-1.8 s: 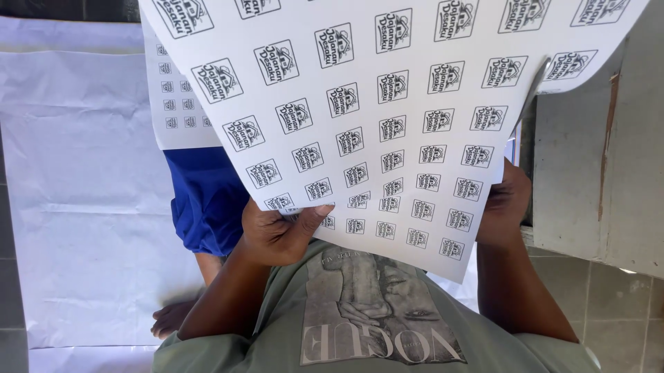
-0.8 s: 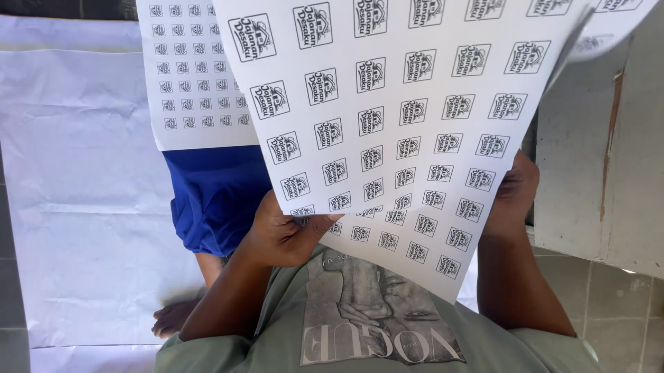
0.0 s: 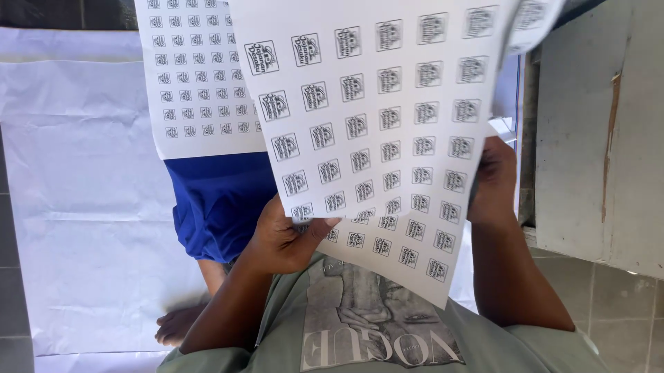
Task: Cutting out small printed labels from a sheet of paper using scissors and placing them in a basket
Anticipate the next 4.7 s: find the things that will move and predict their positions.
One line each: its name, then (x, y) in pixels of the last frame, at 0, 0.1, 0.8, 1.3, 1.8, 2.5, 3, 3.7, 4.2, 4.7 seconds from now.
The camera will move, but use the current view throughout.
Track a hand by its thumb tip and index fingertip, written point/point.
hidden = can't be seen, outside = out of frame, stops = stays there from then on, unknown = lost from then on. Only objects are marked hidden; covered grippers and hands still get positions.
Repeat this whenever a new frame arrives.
printed label sheet: (373, 135) (362, 134) (326, 124) (332, 123) (338, 136) (280, 90) (291, 91) (301, 92) (302, 89) (343, 101)
black-handled scissors: (486, 140) (462, 144) (424, 128) (431, 129) (432, 132) (441, 169) (411, 196) (413, 192) (414, 189) (435, 180)
left hand: (331, 212)/(334, 183) (326, 209)/(328, 181) (299, 201)/(297, 181) (307, 207)/(307, 186) (312, 208)/(313, 188) (267, 165)/(241, 138) (269, 167)/(224, 141) (275, 177)/(249, 150) (280, 177)/(262, 147) (307, 186)/(302, 158)
right hand: (433, 169)/(446, 155) (414, 167)/(427, 154) (391, 143)/(406, 145) (399, 136)/(411, 140) (400, 134)/(411, 141) (424, 234)/(416, 178) (396, 262)/(385, 204) (394, 257)/(394, 215) (391, 244)/(400, 221) (410, 247)/(405, 194)

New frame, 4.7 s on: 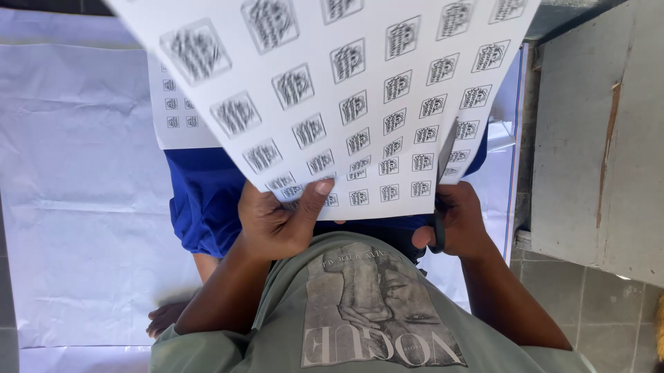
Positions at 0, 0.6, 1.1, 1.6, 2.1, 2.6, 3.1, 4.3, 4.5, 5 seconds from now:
printed label sheet: (355, 93) (358, 98) (373, 97) (374, 108) (394, 113) (401, 102) (394, 101) (379, 116) (375, 116) (372, 121)
black-handled scissors: (440, 178) (442, 178) (446, 167) (457, 150) (464, 153) (474, 132) (469, 120) (464, 62) (461, 67) (457, 112)
left hand: (314, 178)/(311, 150) (316, 182)/(311, 151) (326, 181)/(319, 150) (341, 188)/(344, 163) (349, 194)/(345, 158) (356, 198)/(360, 168) (353, 199)/(357, 170) (349, 218)/(354, 189) stops
right hand: (413, 244)/(409, 191) (414, 248)/(409, 188) (417, 238)/(415, 191) (415, 214)/(420, 183) (415, 198)/(432, 184) (418, 190)/(438, 180) (420, 185)/(439, 188) (406, 155)/(423, 148) (405, 151)/(420, 143) (406, 148)/(418, 134)

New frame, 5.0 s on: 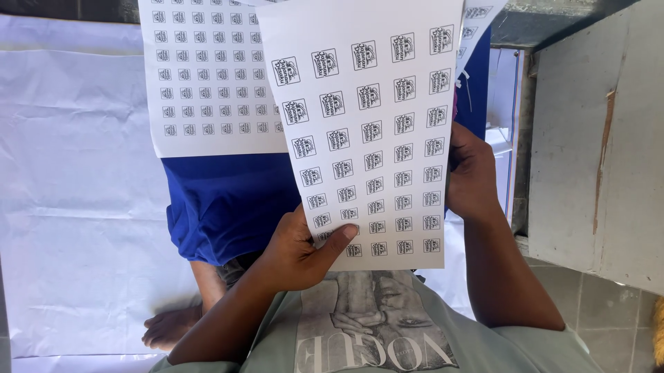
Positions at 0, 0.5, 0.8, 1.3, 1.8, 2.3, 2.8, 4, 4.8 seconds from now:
printed label sheet: (371, 133) (373, 139) (375, 138) (374, 139) (385, 155) (337, 128) (216, 70) (264, 90) (264, 90)
black-handled scissors: (456, 123) (452, 166) (465, 113) (464, 107) (478, 108) (429, 107) (525, 117) (503, 135) (484, 142)
left hand: (350, 230)/(355, 204) (341, 215)/(339, 181) (339, 216)/(337, 183) (342, 225)/(340, 202) (349, 236)/(352, 212) (334, 210)/(323, 189) (224, 125)/(180, 94) (322, 173)/(321, 144) (367, 186)/(356, 150)
right hand: (405, 160)/(417, 146) (411, 173)/(420, 151) (434, 163)/(429, 140) (428, 154)/(423, 132) (430, 153)/(437, 133) (408, 138)/(416, 150) (479, 146)/(469, 141) (469, 148)/(460, 151) (452, 153)/(446, 158)

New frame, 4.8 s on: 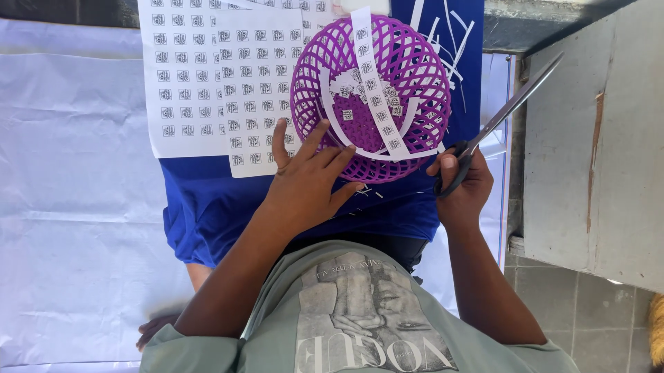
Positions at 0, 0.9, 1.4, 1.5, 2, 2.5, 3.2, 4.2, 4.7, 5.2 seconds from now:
printed label sheet: (261, 93) (261, 93) (261, 93) (261, 93) (261, 93) (264, 95) (302, 45) (387, 158) (373, 144) (368, 91)
black-handled scissors: (477, 140) (465, 138) (459, 137) (459, 140) (460, 143) (459, 138) (411, 183) (516, 124) (512, 151) (526, 138)
left hand: (364, 184)/(353, 149) (289, 143)/(273, 111) (279, 158)/(271, 135) (274, 155)/(262, 131) (267, 156)/(226, 113) (245, 142)/(244, 130) (227, 134)/(194, 101) (323, 175)/(311, 106) (323, 168)/(327, 130) (315, 141)/(301, 83)
right hand: (447, 151)/(441, 157) (433, 154)/(434, 159) (425, 156)/(428, 164) (425, 158)/(427, 166) (425, 163)/(428, 169) (423, 160)/(426, 168) (383, 213)/(392, 194) (421, 153)/(439, 126) (416, 167)/(439, 143) (422, 143)/(451, 131)

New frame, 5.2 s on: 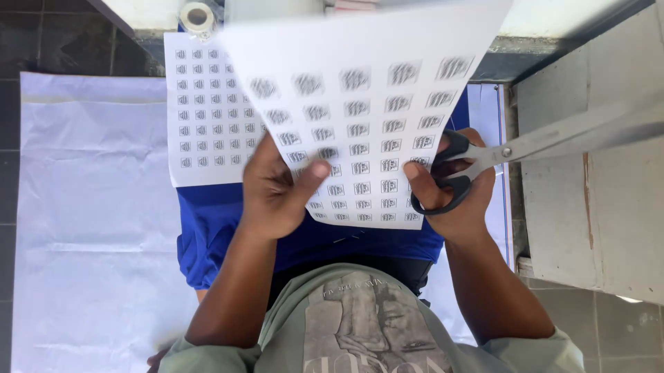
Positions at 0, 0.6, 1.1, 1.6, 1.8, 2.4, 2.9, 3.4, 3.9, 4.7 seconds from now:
printed label sheet: (359, 119) (280, 85) (303, 91) (308, 93) (307, 92) (340, 110) (346, 116) (374, 127) (391, 129) (404, 135)
black-handled scissors: (500, 153) (423, 195) (409, 207) (411, 205) (412, 201) (422, 205) (427, 205) (437, 199) (446, 191) (461, 168)
left hand: (315, 162)/(302, 115) (260, 106)/(236, 79) (271, 109)/(246, 83) (274, 109)/(247, 85) (274, 112)/(241, 83) (312, 142)/(291, 119) (319, 143)/(296, 120) (341, 154)/(327, 137) (355, 163)/(341, 146) (375, 185)/(365, 159)
right hand: (410, 162)/(435, 151) (408, 255)/(402, 217) (406, 261)/(406, 234) (406, 257)/(413, 237) (406, 254)/(425, 238) (414, 259)/(414, 232) (407, 254)/(420, 234) (416, 256)/(422, 227) (418, 254)/(416, 216) (426, 225)/(431, 206)

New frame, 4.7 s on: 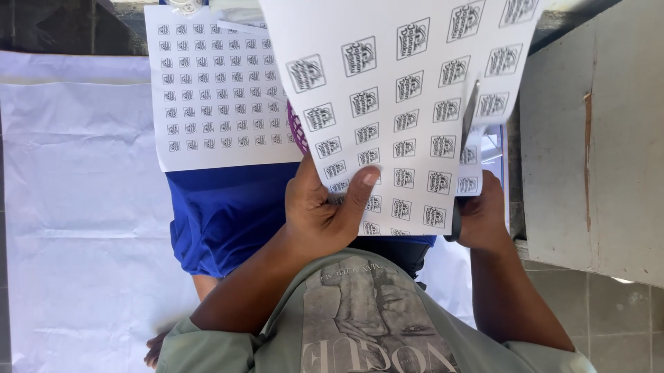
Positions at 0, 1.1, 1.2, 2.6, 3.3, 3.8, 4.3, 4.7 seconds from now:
printed label sheet: (403, 114) (403, 120) (407, 141) (371, 160) (289, 113) (255, 75) (309, 77) (324, 81)
black-handled scissors: (462, 150) (461, 136) (467, 132) (426, 109) (396, 130) (392, 191) (400, 198) (407, 195)
left hand: (371, 167)/(360, 140) (376, 167)/(367, 142) (379, 178)/(371, 149) (361, 184)/(354, 164) (286, 136)/(266, 120) (228, 82)/(176, 55) (289, 76)/(227, 34) (307, 84)/(255, 47)
right hand: (424, 209)/(429, 190) (421, 202)/(427, 190) (426, 195)/(432, 189) (399, 157)/(406, 150) (402, 151)/(380, 177) (394, 234)/(379, 207) (408, 252)/(388, 220) (412, 253)/(394, 220)

